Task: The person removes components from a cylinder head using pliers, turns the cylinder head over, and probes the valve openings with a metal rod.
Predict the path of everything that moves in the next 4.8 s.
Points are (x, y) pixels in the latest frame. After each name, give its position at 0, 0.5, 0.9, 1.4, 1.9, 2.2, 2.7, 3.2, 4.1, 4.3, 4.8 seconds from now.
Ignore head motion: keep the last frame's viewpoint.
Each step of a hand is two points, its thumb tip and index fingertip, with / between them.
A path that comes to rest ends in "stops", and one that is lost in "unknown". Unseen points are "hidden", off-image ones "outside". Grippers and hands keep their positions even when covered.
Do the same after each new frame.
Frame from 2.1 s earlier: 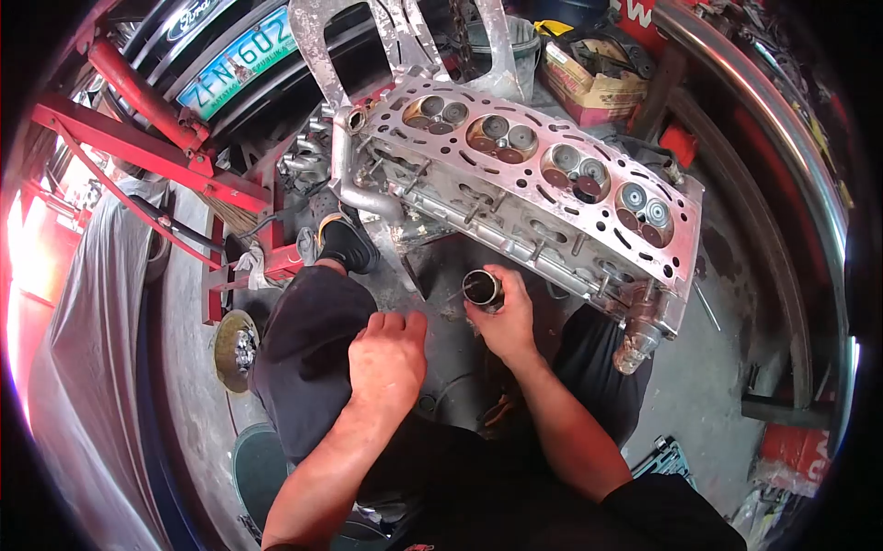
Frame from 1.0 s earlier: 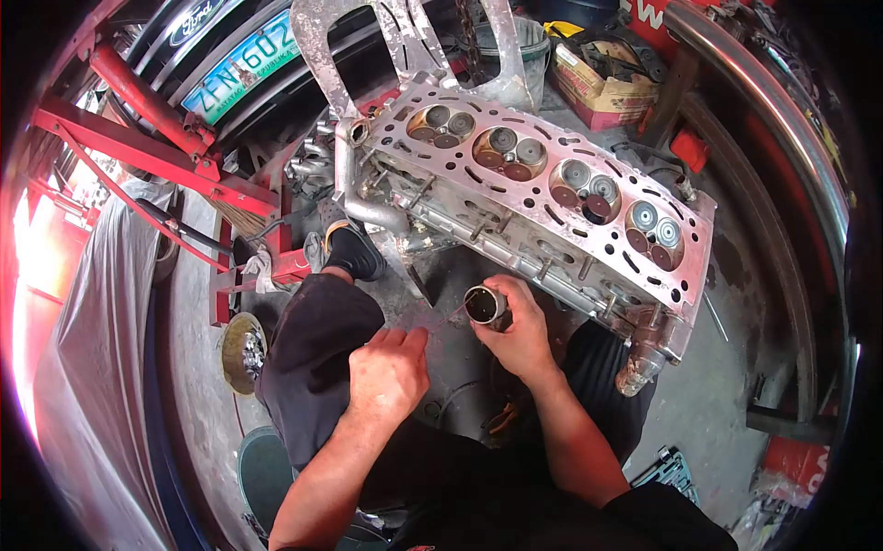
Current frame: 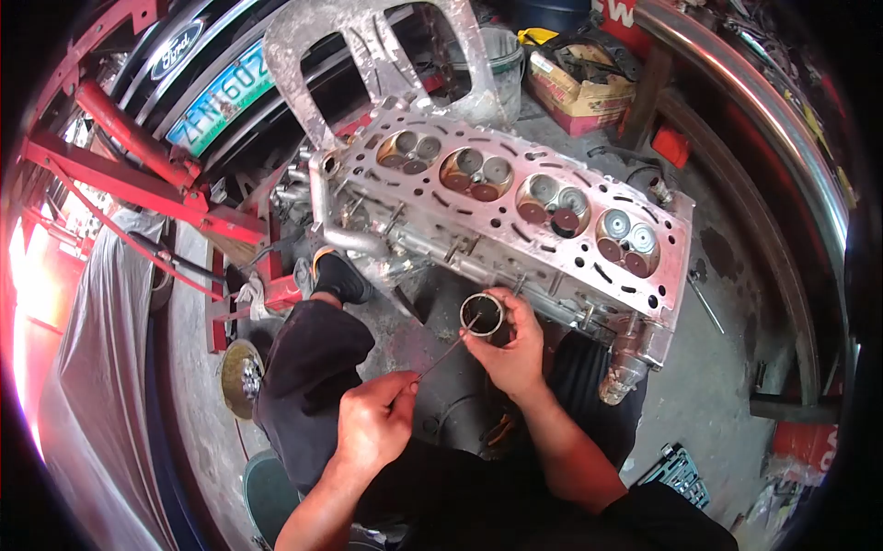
small round metal cup: (484, 317) (494, 316) (505, 316) (507, 317) (503, 318) (502, 318) (481, 324) (464, 348) hidden hidden hidden
thin straight metal rod: (444, 354) (434, 344) (480, 265) (496, 250) (506, 231) (511, 231) (425, 348) (448, 363) hidden hidden hidden
left hand: (413, 388)/(415, 379) (398, 373)/(406, 366) (437, 296)/(445, 297) (457, 267)/(457, 271) (458, 223)/(466, 218) (461, 233)/(476, 227) (398, 373)/(402, 364) (433, 374)/(434, 370) (436, 367)/(438, 366) (440, 365)/(438, 359) (503, 315)/(500, 310)
right hand: (467, 330)/(491, 293) (473, 331)/(502, 295) (482, 329)/(515, 296) (485, 330)/(517, 296) (482, 332)/(518, 295) (481, 332)/(516, 296) (464, 335)/(490, 306) (460, 360)/(470, 333) (467, 347)/(477, 324) (473, 339)/(486, 328) (522, 307)/(547, 293)

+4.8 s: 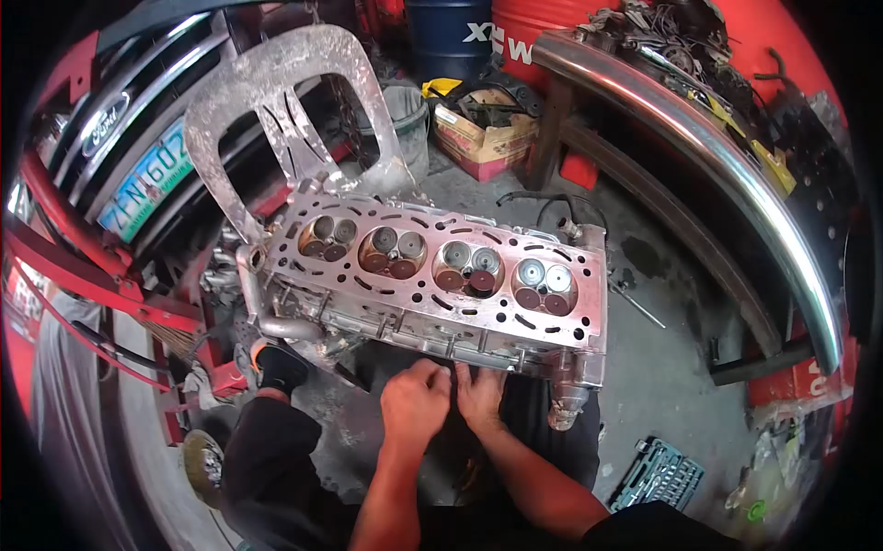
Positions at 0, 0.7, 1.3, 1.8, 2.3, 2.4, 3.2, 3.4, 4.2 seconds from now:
left hand: (442, 375)/(439, 371) (424, 334)/(444, 277) (460, 329)/(454, 321) (475, 333)/(464, 322) (453, 358)/(452, 347) (455, 350)/(455, 338) (462, 335)/(462, 334) (467, 342)/(454, 327) (442, 335)/(441, 330)
right hand: (459, 362)/(480, 344) (456, 355)/(473, 336) (490, 320)/(469, 307) (477, 333)/(463, 322) (453, 360)/(464, 341) (495, 334)/(493, 320) (467, 331)/(461, 324) (468, 334)/(458, 325) (483, 332)/(468, 321)

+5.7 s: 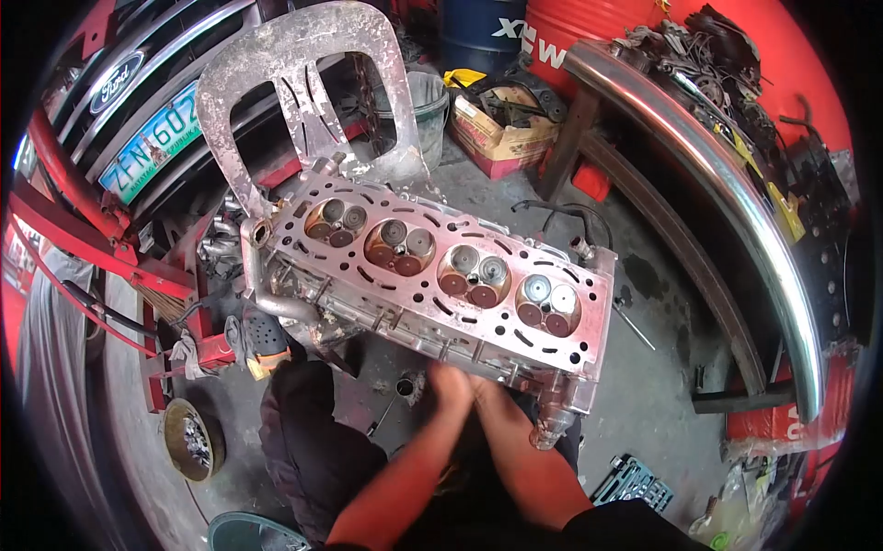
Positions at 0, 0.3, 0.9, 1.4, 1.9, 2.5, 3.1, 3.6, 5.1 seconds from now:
aluminium cylinder head: (435, 285) (435, 285) (435, 285) (435, 285) (435, 285) (435, 285) (435, 285) (429, 270) (457, 183)
dark metal rod with a bent end: hidden hidden (459, 366) (450, 389) (440, 370) (429, 350) (418, 385) (448, 409) (441, 268)
left hand: (444, 350)/(430, 339) (437, 338)/(434, 331) (445, 363)/(448, 356) (450, 361)/(459, 355) (452, 331)/(463, 326) (442, 375)/(443, 370) (419, 391)/(422, 387) (444, 346)/(453, 343) (451, 268)/(459, 269)
right hand: (482, 334)/(462, 320) (461, 343)/(456, 327) (468, 359)/(458, 360) (419, 472)/(416, 454) (483, 346)/(484, 305) (434, 425)/(433, 403) (433, 435)/(444, 413) (457, 343)/(473, 282) (473, 175)/(482, 159)

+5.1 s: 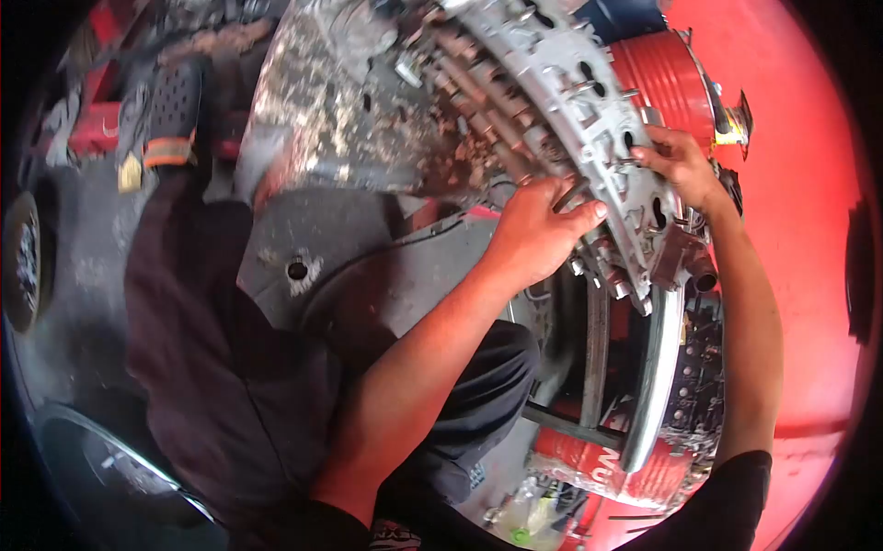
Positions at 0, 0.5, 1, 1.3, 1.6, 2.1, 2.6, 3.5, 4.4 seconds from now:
aluminium cylinder head: (579, 131) (615, 174) (613, 167) (612, 170) (612, 196) (597, 163) (614, 164) stops
dark metal rod with a bent end: (568, 197) hidden hidden hidden (566, 224) hidden hidden hidden hidden
left hand: (596, 209)/(579, 210) (565, 245)/(565, 230) (582, 206)/(578, 203) (588, 208)/(584, 214) (546, 244)/(542, 242) (582, 225)/(580, 212) (589, 207)/(587, 211) (591, 219)/(589, 225) (588, 204)/(588, 209)
right hand: (634, 154)/(629, 144) (646, 143)/(635, 128) (644, 150)/(631, 135) (643, 149)/(628, 136) (651, 140)/(639, 128) (638, 149)/(629, 141) (643, 146)/(630, 133) stops

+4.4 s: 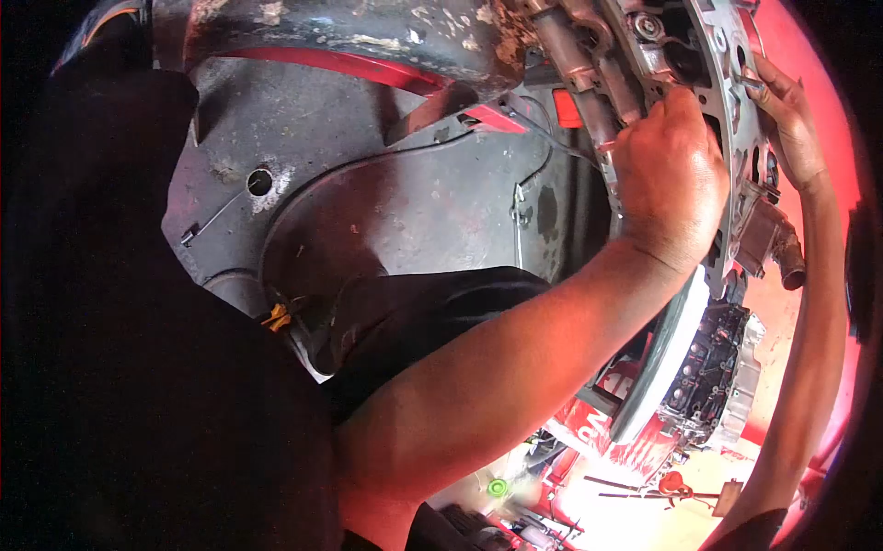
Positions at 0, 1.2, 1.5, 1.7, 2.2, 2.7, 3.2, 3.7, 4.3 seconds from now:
aluminium cylinder head: (683, 85) (670, 116) (675, 87) (683, 104) (693, 94) (690, 89) (690, 93) (689, 85) (688, 86)
yellow-handled pliers: (280, 317) (320, 274) (325, 268) (425, 261) (654, 296) (662, 265) (668, 229) (664, 212) (657, 191)
left hand: (688, 121)/(690, 128) (293, 309)/(290, 298) (330, 283)/(323, 269) (444, 282)/(434, 252) (614, 312)/(619, 283) (654, 259)/(657, 243) (681, 221)/(672, 195) (654, 226)/(657, 207) (672, 214)/(659, 212)

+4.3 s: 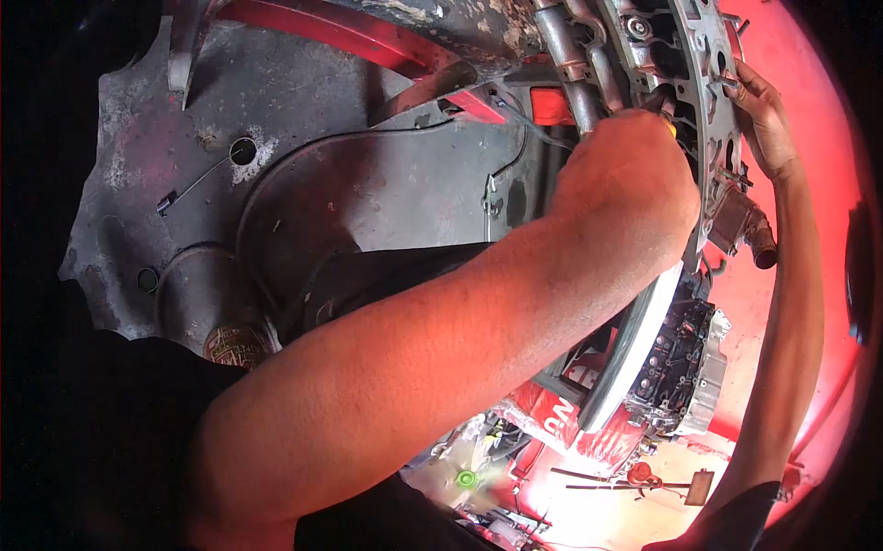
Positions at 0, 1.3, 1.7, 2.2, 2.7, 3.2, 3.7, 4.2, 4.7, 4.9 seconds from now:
aluminium cylinder head: (669, 85) (666, 89) (651, 109) (637, 77) (663, 41) (643, 32) (637, 34) (636, 25) (638, 10) (631, 12)
dark metal rod with a bent end: (613, 168) (613, 168) (613, 168) (613, 168) (622, 232) (619, 211) (623, 201) (617, 196) (562, 228) (513, 246)
yellow-handled pliers: (666, 118) (668, 132) (410, 261) (298, 268) stops
left hand: (656, 182)/(643, 183) (634, 179)/(619, 162) (396, 265)/(392, 257) (413, 174)/(393, 150) (693, 165)/(687, 123) (700, 151)/(695, 112) (709, 132)/(707, 108) (704, 140)/(704, 108) (696, 132)/(675, 143) (674, 137)/(645, 148)
right hand: (727, 78)/(707, 59) (725, 75)/(708, 60) (726, 82)/(712, 60) (725, 78)/(711, 62) (725, 76)/(712, 66) (724, 75)/(711, 61) (724, 76)/(709, 65) (722, 76)/(710, 61) (728, 91)/(724, 72) (731, 105)/(735, 81)

